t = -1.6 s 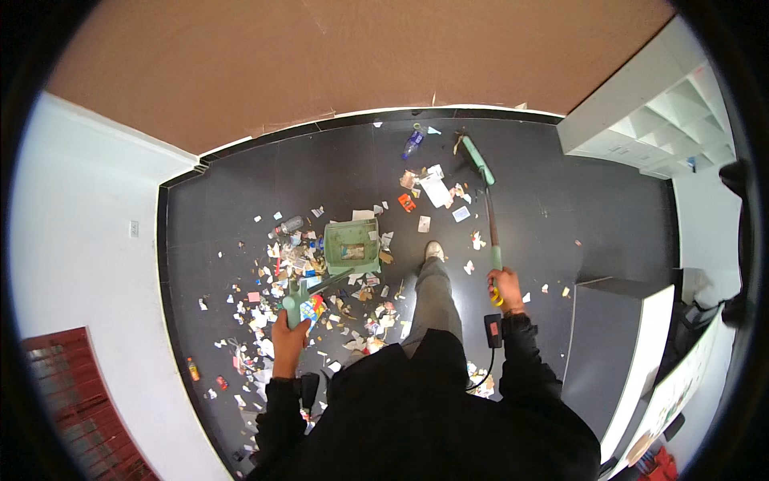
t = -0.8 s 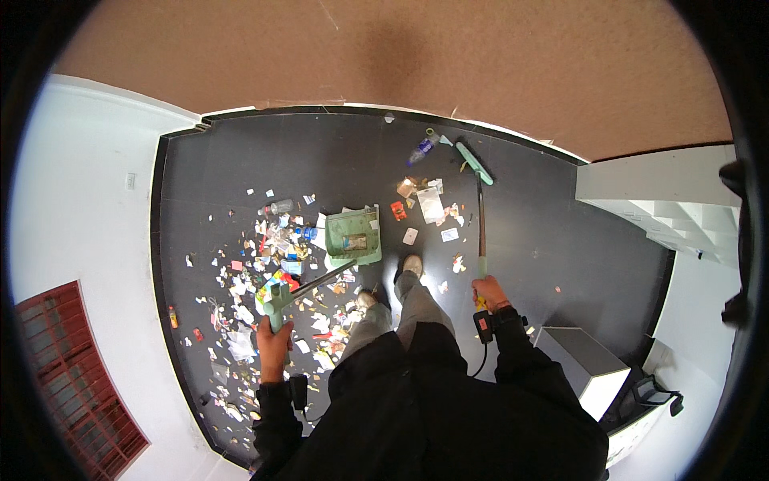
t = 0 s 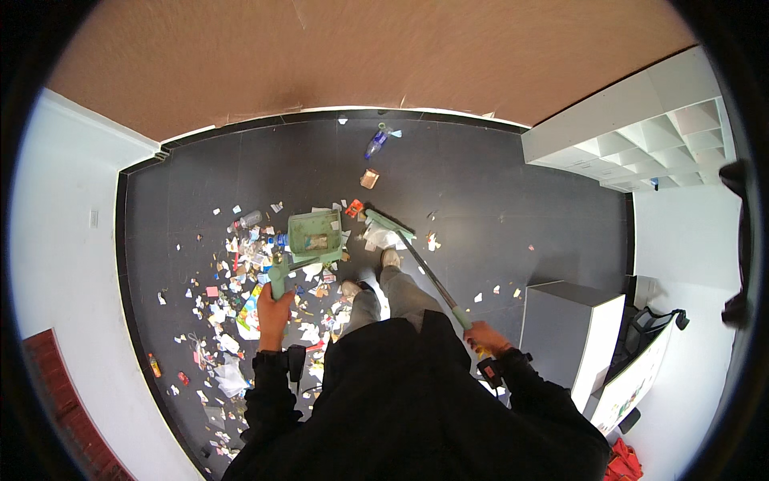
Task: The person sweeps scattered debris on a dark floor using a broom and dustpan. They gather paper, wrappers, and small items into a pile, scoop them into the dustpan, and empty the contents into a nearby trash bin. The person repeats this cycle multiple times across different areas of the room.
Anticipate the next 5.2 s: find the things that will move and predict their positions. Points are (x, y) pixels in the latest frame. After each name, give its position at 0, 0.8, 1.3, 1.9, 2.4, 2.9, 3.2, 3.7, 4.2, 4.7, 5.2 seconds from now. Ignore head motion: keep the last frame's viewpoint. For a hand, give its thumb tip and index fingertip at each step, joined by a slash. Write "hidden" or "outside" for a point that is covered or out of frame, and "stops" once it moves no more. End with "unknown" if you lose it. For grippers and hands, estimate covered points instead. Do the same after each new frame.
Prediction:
green broom: (427, 271) (443, 165) (443, 172) (436, 244) (435, 216) (393, 151) (389, 146) (386, 148) (410, 187) (429, 205) (438, 181)
green long-handled dustpan: (315, 239) (347, 224) (365, 213) (340, 253) (323, 280) (325, 263) (329, 261) (332, 266) (330, 281) (333, 282) (325, 264)
plastic bottle with purple label: (376, 143) (363, 137) (356, 139) (356, 139) (356, 139) (356, 139) (356, 139) (357, 141) (361, 178) (364, 204) (382, 199)
orange wrapper: (354, 208) (345, 223) stops
brown cardboard piece: (369, 178) (369, 178) (369, 178) (366, 212) (360, 230) stops
left hand: (291, 292)/(283, 291) (319, 301)/(313, 303) (335, 301)/(330, 305) (323, 316)/(315, 317) (319, 333)/(311, 333) (331, 347)/(326, 350) (339, 346)/(335, 351) (343, 349)/(339, 354) (343, 350)/(334, 349) (331, 350)/(324, 349) (326, 362)/(316, 355)
right hand: (463, 336)/(466, 339) (476, 217)/(478, 218) (478, 222)/(480, 224) (484, 300)/(486, 302) (481, 266)/(484, 268) (424, 186)/(427, 187) (418, 178)/(424, 182) (414, 187)/(419, 189) (456, 220)/(459, 219) (488, 236)/(493, 234) (483, 221)/(486, 222)

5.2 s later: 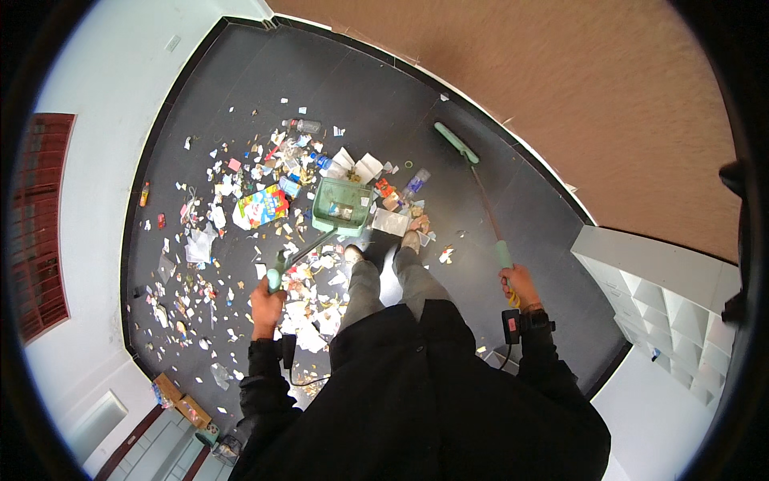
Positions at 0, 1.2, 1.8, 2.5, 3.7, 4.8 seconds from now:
green broom: (489, 210) (435, 283) (443, 309) (408, 346) (417, 274) (417, 290)
green long-handled dustpan: (341, 209) (324, 282) (370, 306) (367, 313) (338, 320) (345, 320)
white paper sheet: (390, 221) (390, 221) (390, 221) (367, 257) (320, 287) (320, 287)
flattened white carton: (356, 167) (356, 167) (356, 167) (356, 167) (356, 167) (307, 245)
left hand: (281, 292)/(278, 280) (280, 328)/(279, 318) (335, 339)/(332, 325) (341, 339)/(338, 329) (319, 366)/(315, 359) (349, 360)/(343, 354)
right hand: (501, 273)/(503, 276) (438, 344)/(441, 346) (436, 357)/(438, 358) (414, 403)/(417, 405) (430, 324)/(433, 327) (450, 347)/(455, 349)

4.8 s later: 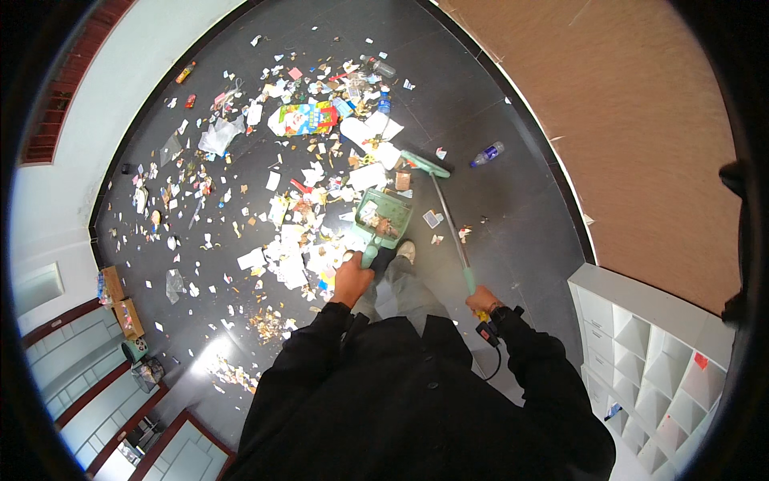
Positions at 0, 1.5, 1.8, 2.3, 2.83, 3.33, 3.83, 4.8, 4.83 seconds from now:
green broom: (453, 228) (454, 242) (434, 275) (434, 293) (472, 240) (435, 160) (427, 188) (430, 279) (429, 280)
green long-handled dustpan: (382, 220) (370, 235) (366, 237) (362, 241) (366, 224) (365, 216) (363, 213) (356, 237) (355, 238)
clear bottle with blue label: (384, 101) (384, 101) (384, 101) (384, 101) (384, 101) (384, 101) (392, 139) (401, 197) (402, 196)
flattened white carton: (371, 136) (363, 157) (363, 157) (363, 157) (363, 157) (363, 157) (356, 164) (352, 203) (352, 203)
left hand: (366, 269)/(362, 261) (348, 277)/(347, 268) (346, 273)/(345, 265) (340, 290)/(336, 282) (332, 297)/(326, 290) (348, 270)/(339, 261) (350, 272)/(342, 261) (327, 290)/(320, 283) (325, 293)/(318, 284)
right hand: (468, 300)/(471, 305) (471, 313)/(473, 317) (465, 342)/(468, 345) (479, 362)/(485, 362) (506, 322)/(508, 317) (461, 222)/(464, 221) (462, 249)/(466, 243) (472, 351)/(477, 341) (472, 354)/(477, 343)

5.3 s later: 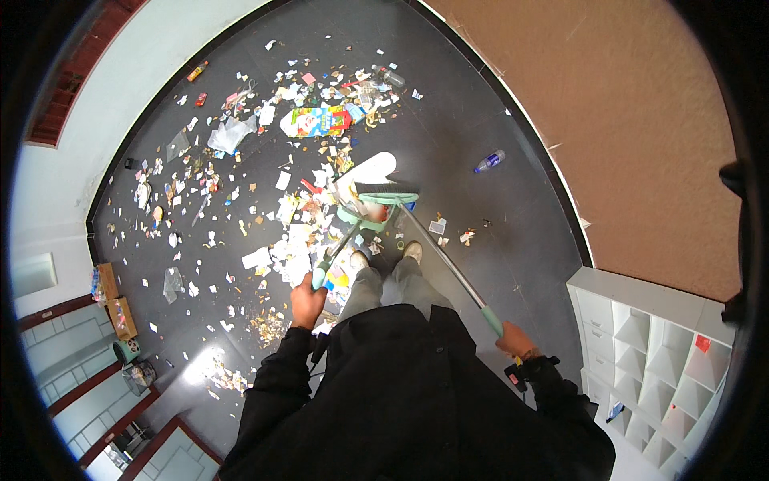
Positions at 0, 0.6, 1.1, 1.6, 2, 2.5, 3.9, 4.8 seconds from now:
green broom: (448, 262) (408, 203) (355, 201) (268, 223) (197, 245) (145, 260) (100, 342) (104, 365)
green long-handled dustpan: (365, 213) (293, 175) (236, 227) (190, 291) (152, 317) (119, 326) (95, 390) (101, 400)
orange wrapper: (381, 214) (311, 169) (248, 213) (192, 277) (150, 305) (116, 316) (92, 385) hidden
flattened white carton: (367, 176) (291, 132) (226, 196) (192, 266) (166, 293) (147, 321) (121, 384) (120, 381)
left hand: (323, 288)/(315, 281) (273, 279)/(265, 270) (258, 321)/(252, 322) (229, 353)/(227, 354) (183, 357)/(183, 358) (138, 350)/(141, 355) (114, 412)/(115, 413) (127, 430)/(129, 430)
right hand: (499, 341)/(503, 334) (493, 283)/(495, 275) (456, 230)/(457, 221) (348, 205)/(349, 195) (242, 212)/(244, 202) (153, 211)/(155, 207) (93, 319)/(93, 316) (103, 366)/(102, 361)

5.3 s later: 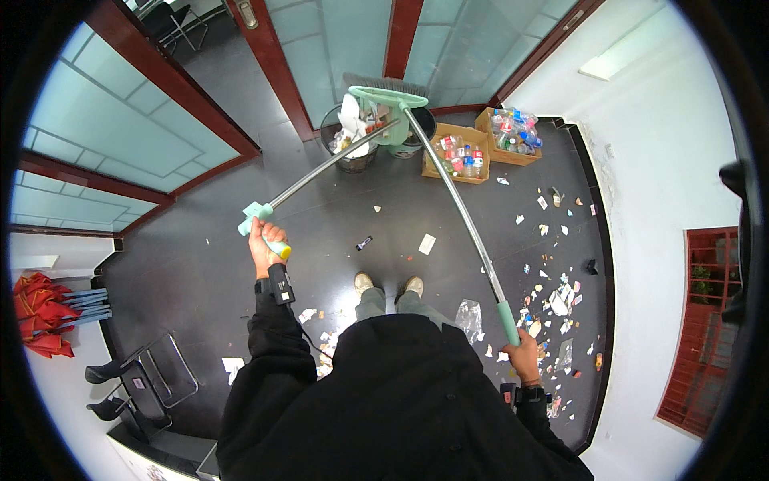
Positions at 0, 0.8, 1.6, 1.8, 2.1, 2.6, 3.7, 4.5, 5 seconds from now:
green broom: (467, 219) (478, 222) (487, 219) (487, 214) (502, 214) (508, 304) (465, 461) outside outside
green long-handled dustpan: (387, 118) (395, 109) (387, 104) (394, 103) (435, 129) (513, 244) (554, 428) (520, 479) outside
left hand: (251, 218)/(260, 224) (253, 245)/(267, 257) (255, 252)/(271, 269) (259, 256)/(275, 271) (283, 235)/(296, 247) (439, 292)/(431, 285) (561, 406)/(563, 402) (541, 460)/(542, 457) outside
right hand: (503, 349)/(508, 340) (511, 350)/(515, 338) (512, 345)/(514, 338) (511, 346)/(514, 339) (513, 348)/(516, 344) (472, 405)/(476, 401) (434, 452)/(429, 452) (442, 473)/(442, 473) outside

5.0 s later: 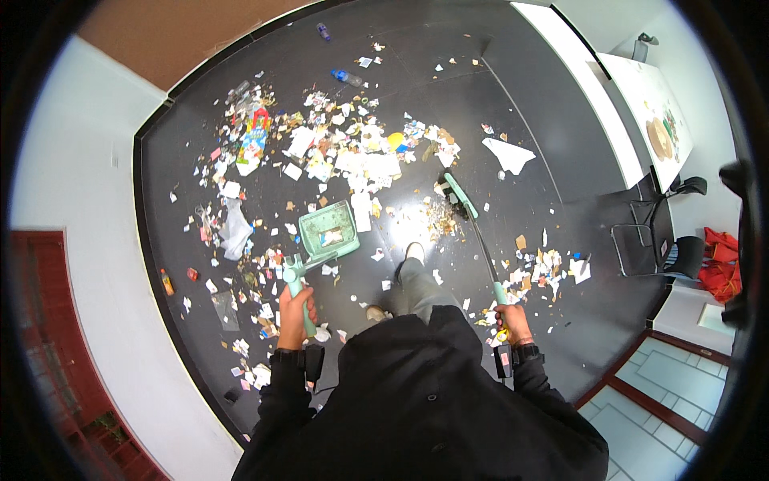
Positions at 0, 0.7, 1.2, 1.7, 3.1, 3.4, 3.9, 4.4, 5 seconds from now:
green broom: (485, 253) (502, 171) (524, 137) (544, 139) (482, 126) (464, 117) (489, 85) (501, 37) (487, 35)
green long-handled dustpan: (328, 232) (367, 107) (386, 64) (410, 57) (351, 79) (344, 79) (361, 58) (390, 41) (398, 36)
large triangular white paper: (508, 155) (508, 155) (508, 155) (508, 155) (453, 155) (426, 153) stops
left hand: (309, 289)/(306, 288) (316, 136)/(320, 150) (336, 81)/(338, 92) (356, 53)/(359, 65) (333, 96)/(333, 105) (340, 96)/(339, 104) (340, 78)/(340, 86) (369, 62)/(372, 68) (399, 57)/(406, 65)
right hand: (497, 308)/(498, 313) (511, 213)/(511, 218) (531, 171)/(530, 177) (541, 156)/(539, 160) (490, 157)/(492, 159) (490, 152)/(490, 154) (517, 118)/(514, 119) (514, 58)/(515, 58) (498, 53)/(497, 54)

